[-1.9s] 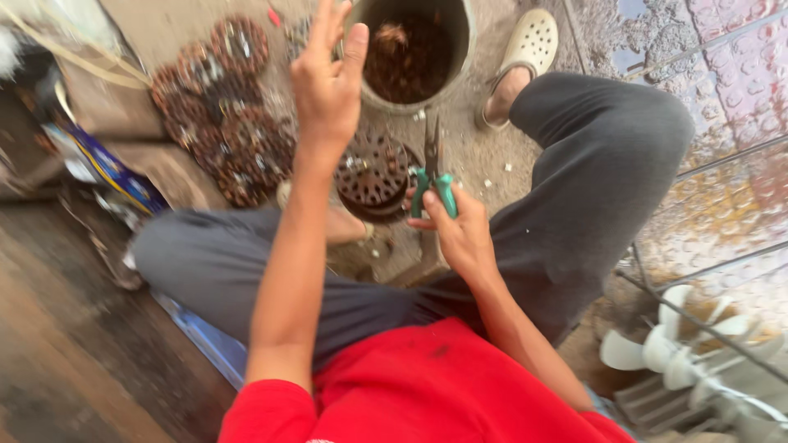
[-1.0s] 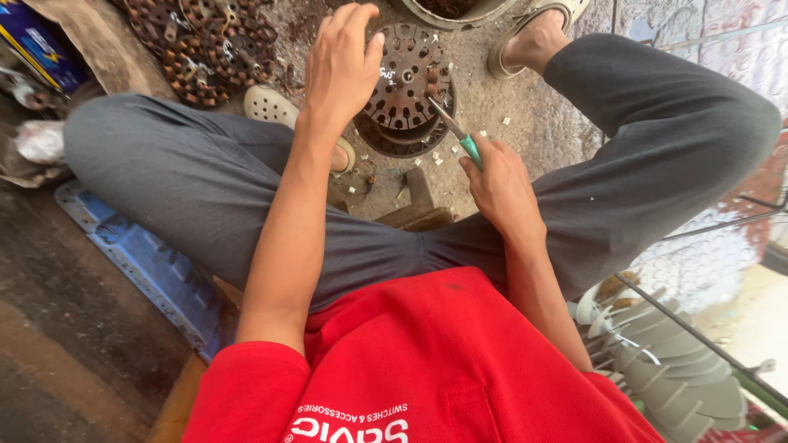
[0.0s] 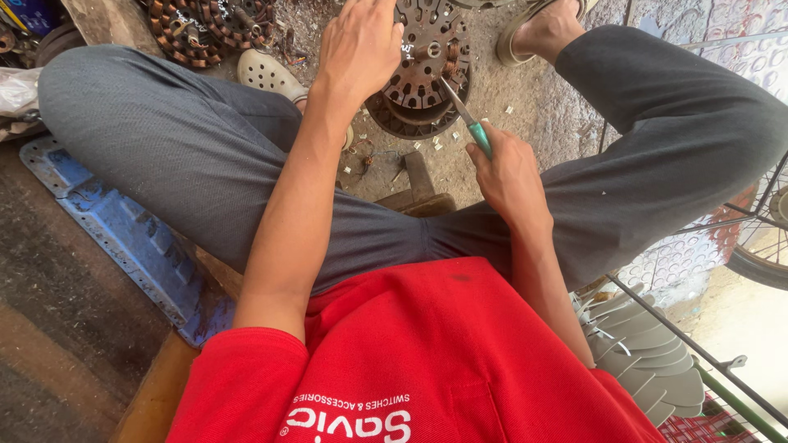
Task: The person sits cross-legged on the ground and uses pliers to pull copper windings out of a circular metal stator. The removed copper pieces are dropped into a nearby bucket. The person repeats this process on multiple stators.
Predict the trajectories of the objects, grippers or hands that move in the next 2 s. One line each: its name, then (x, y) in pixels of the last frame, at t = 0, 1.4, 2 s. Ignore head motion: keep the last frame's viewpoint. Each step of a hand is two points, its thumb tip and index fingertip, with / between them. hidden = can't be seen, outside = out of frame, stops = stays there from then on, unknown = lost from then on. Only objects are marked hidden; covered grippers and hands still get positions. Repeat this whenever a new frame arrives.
green-handled pliers: (472, 124) (503, 136) (494, 61)
left hand: (398, 24)/outside (414, 38)/outside (408, 44)/outside
right hand: (470, 143)/(482, 124) (483, 147)/(471, 162) (475, 79)/(484, 68)

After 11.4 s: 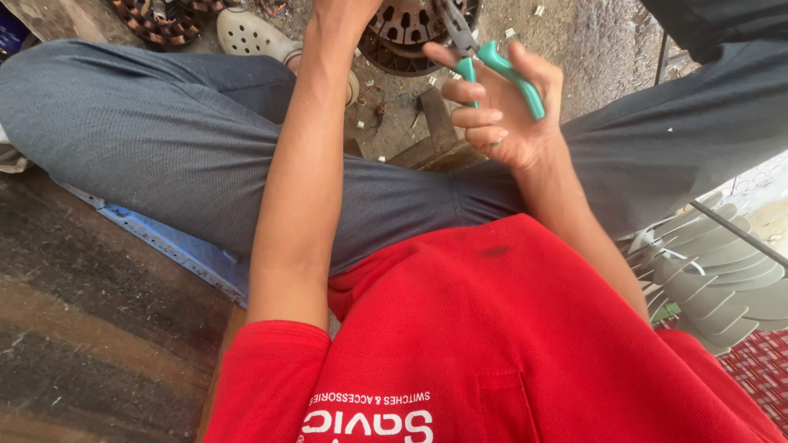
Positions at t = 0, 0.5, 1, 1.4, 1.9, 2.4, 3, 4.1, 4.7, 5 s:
green-handled pliers: (477, 55) (461, 57) (475, 46) (454, 52) (427, 19) (428, 8) outside (448, 42) outside outside
right hand: (523, 58)/(435, 44) (463, 101)/(466, 51) (464, 97)/(486, 30) (463, 88)/(441, 56) (454, 15)/(394, 11) (456, 2)/outside (491, 3)/outside (476, 71)/(412, 24) (515, 59)/(488, 6) outside

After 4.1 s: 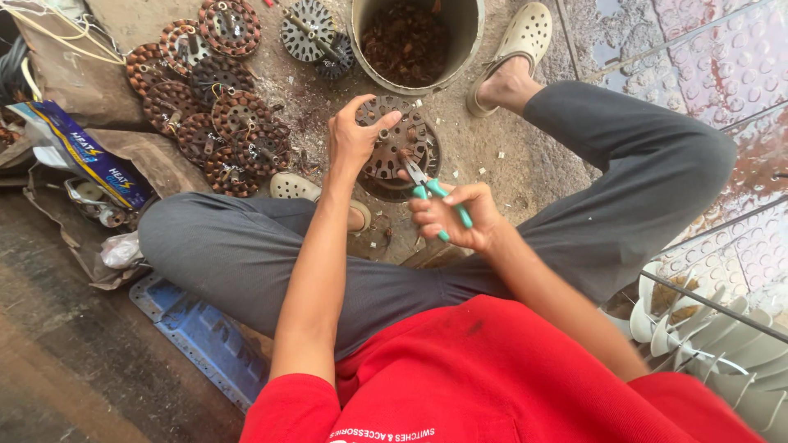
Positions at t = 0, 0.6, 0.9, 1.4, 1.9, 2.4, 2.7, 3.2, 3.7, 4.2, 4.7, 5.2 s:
green-handled pliers: (426, 186) (481, 154) (480, 119) (494, 124) (466, 94) (428, 97) (428, 122) (519, 176) (467, 154) (457, 159) (458, 151) (464, 153)
round slotted metal stator: (392, 137) (395, 136) (395, 136) (394, 136) (390, 138) (390, 138) (390, 138) (390, 138) (399, 145) (401, 149) (401, 141) (403, 136)
copper wire coil: (405, 155) (468, 103) (468, 68) (475, 95) (430, 50) (375, 57) (324, 58) (412, 7) hidden hidden hidden hidden
left hand: (399, 115)/(375, 99) (401, 113)/(378, 97) (400, 113)/(379, 98) (400, 114)/(378, 98) (389, 76)/(370, 50) (374, 67)/(377, 57) (321, 54)/(333, 51) (388, 0)/outside (381, 97)/(393, 129) (395, 91)/(404, 127) (376, 96)/(380, 106) (391, 90)/(385, 100)
right hand: (446, 202)/(401, 177) (479, 193)/(456, 162) (481, 151)/(466, 132) (500, 133)/(510, 98) (487, 120)/(467, 79) (464, 124)/(442, 74) (459, 152)/(436, 115) (526, 219)/(505, 181) (480, 173)/(475, 171) (467, 172)/(463, 158) (468, 159)/(469, 149) (469, 178)/(463, 172)

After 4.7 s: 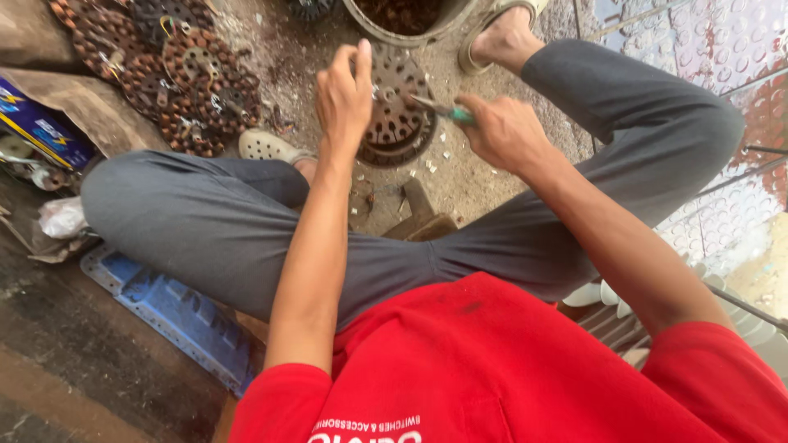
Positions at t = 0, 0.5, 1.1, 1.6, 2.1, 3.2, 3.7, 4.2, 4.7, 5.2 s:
green-handled pliers: (451, 112) (456, 115) (456, 115) (459, 117) (446, 138) (462, 114) (450, 136) (440, 140) (473, 128) (442, 153)
round slotted metal stator: (388, 98) (392, 93) (395, 93) (400, 89) (399, 92) (402, 90) (403, 88) (398, 90) (387, 90) (388, 88)
copper wire coil: (410, 100) (413, 98) (419, 101) (420, 103) (420, 101) (419, 113) (418, 104) (412, 112) (453, 76) hidden
left hand: (362, 43)/(364, 55) (380, 37)/(372, 49) (400, 49)/(373, 33) (404, 46)/(379, 36) (404, 47)/(377, 37) (403, 46)/(381, 45) (406, 46)/(378, 46) (401, 47)/(376, 45) (373, 21)/(358, 11) (447, 103)/(464, 77)
right hand: (461, 122)/(461, 111) (460, 143)/(453, 135) (469, 128)/(472, 116) (463, 136)/(469, 137) (456, 159)/(443, 152) (481, 107)/(460, 84) (456, 172)/(444, 144) (439, 168)/(443, 127) (477, 166)/(464, 135) (461, 183)/(431, 147)

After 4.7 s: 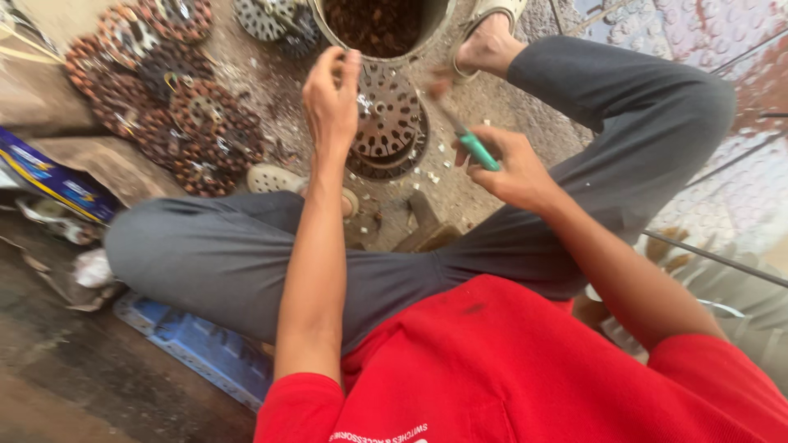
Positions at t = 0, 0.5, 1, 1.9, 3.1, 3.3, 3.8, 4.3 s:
green-handled pliers: (464, 135) (437, 163) (454, 136) (429, 156) (418, 141) (420, 118) (425, 113) (459, 18)
left hand: (356, 49)/(342, 42) (431, 115)/(443, 89) outside (332, 82)/(317, 58) (378, 118)/(372, 101) (375, 118)/(370, 100) (378, 117)/(373, 101) (396, 112)/(379, 99)
right hand: (474, 171)/(456, 143) (459, 190)/(425, 159) (467, 175)/(451, 139) (435, 168)/(418, 175) (426, 154)/(416, 164) (428, 128)/(416, 144) (431, 123)/(416, 139) (456, 50)/(442, 37)

